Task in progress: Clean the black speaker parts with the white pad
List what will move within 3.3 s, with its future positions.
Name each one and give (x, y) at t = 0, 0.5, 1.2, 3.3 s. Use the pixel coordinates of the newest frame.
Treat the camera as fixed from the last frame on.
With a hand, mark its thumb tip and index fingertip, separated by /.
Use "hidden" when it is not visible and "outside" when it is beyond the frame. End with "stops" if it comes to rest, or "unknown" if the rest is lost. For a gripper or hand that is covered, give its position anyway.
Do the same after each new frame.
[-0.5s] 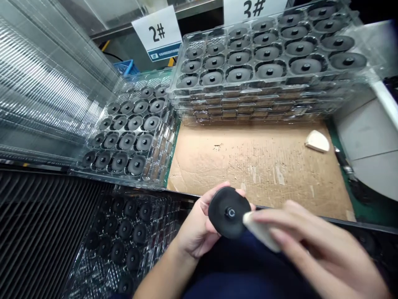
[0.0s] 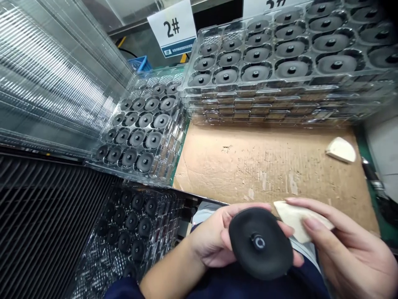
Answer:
black speaker part: (260, 243) (266, 251) (237, 196) (244, 237)
white triangular pad: (287, 227) (296, 213) (284, 210) (238, 208)
left hand: (253, 253)/(272, 209) (240, 218)/(307, 251) (220, 185)/(248, 188) (246, 247)/(246, 208)

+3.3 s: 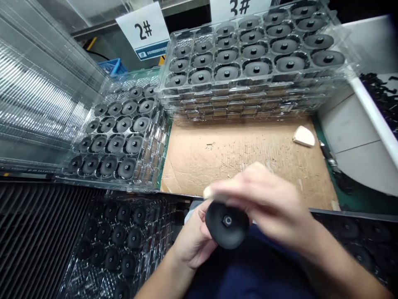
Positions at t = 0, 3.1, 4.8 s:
black speaker part: (227, 223) (224, 204) (219, 216)
white triangular pad: (219, 196) (240, 178) (220, 181)
left hand: (228, 231)/(229, 197) (221, 215)/(221, 179) (212, 209)/(231, 198)
right hand: (233, 197)/(214, 194) (247, 184)/(230, 181) (227, 182)/(213, 181)

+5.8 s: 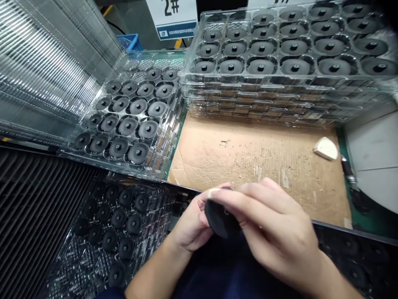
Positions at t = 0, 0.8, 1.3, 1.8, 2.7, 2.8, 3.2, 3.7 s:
black speaker part: (223, 214) (224, 203) (243, 214) (238, 221) (234, 210) (235, 211) (246, 244) (270, 277)
white triangular pad: (218, 194) (231, 231) (246, 192) (230, 194) (243, 170) stops
left hand: (225, 219)/(230, 188) (228, 216)/(227, 182) (239, 216)/(241, 190) (240, 226)/(245, 197) (244, 238)/(210, 179) (246, 242)/(213, 178) (261, 289)/(229, 181) outside/(249, 202)
right hand: (240, 212)/(216, 206) (237, 222)/(216, 213) (264, 215)/(240, 202) (246, 194)/(226, 189) (256, 193)/(248, 189) (259, 197)/(252, 192) (262, 259)/(248, 240) outside/(293, 298)

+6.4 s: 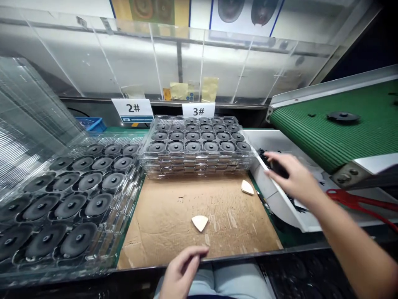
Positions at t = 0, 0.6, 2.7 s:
black speaker part: (276, 168) (224, 260) (216, 252)
white triangular pad: (200, 223) (200, 223) (214, 221)
right hand: (265, 170)/(266, 155) (216, 276)/(217, 229) (223, 229)/(209, 224)

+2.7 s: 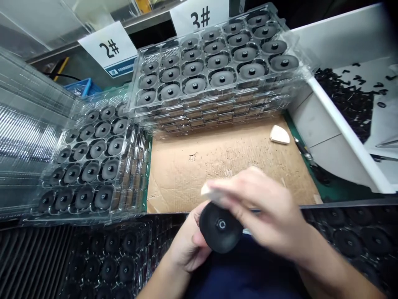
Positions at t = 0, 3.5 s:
black speaker part: (221, 226) (199, 220)
white triangular pad: (215, 194) (201, 189)
left hand: (208, 233)/(225, 198) (185, 236)/(202, 196)
right hand: (229, 204)/(208, 197) (210, 197)/(193, 196)

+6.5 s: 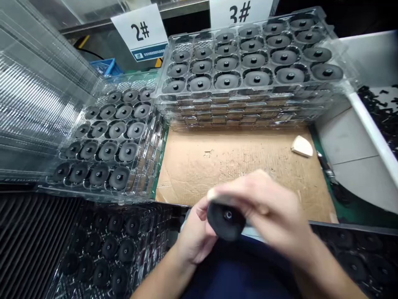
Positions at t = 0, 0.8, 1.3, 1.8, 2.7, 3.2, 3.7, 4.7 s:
black speaker part: (226, 217) (225, 195) (238, 212) (229, 208) (214, 201) (208, 190) (230, 197) (224, 206)
white triangular pad: (221, 199) (223, 200) (249, 195) (227, 189) (257, 201) (246, 197) (223, 204) (208, 217)
left hand: (218, 229)/(223, 192) (224, 212)/(220, 179) (229, 228)/(229, 186) unknown
right hand: (236, 202)/(218, 200) (229, 210)/(212, 199) (263, 210)/(243, 198) (239, 199)/(219, 196) (256, 201)/(247, 195) (245, 203)/(236, 194) (245, 208)/(230, 197) (229, 215)/(207, 209)

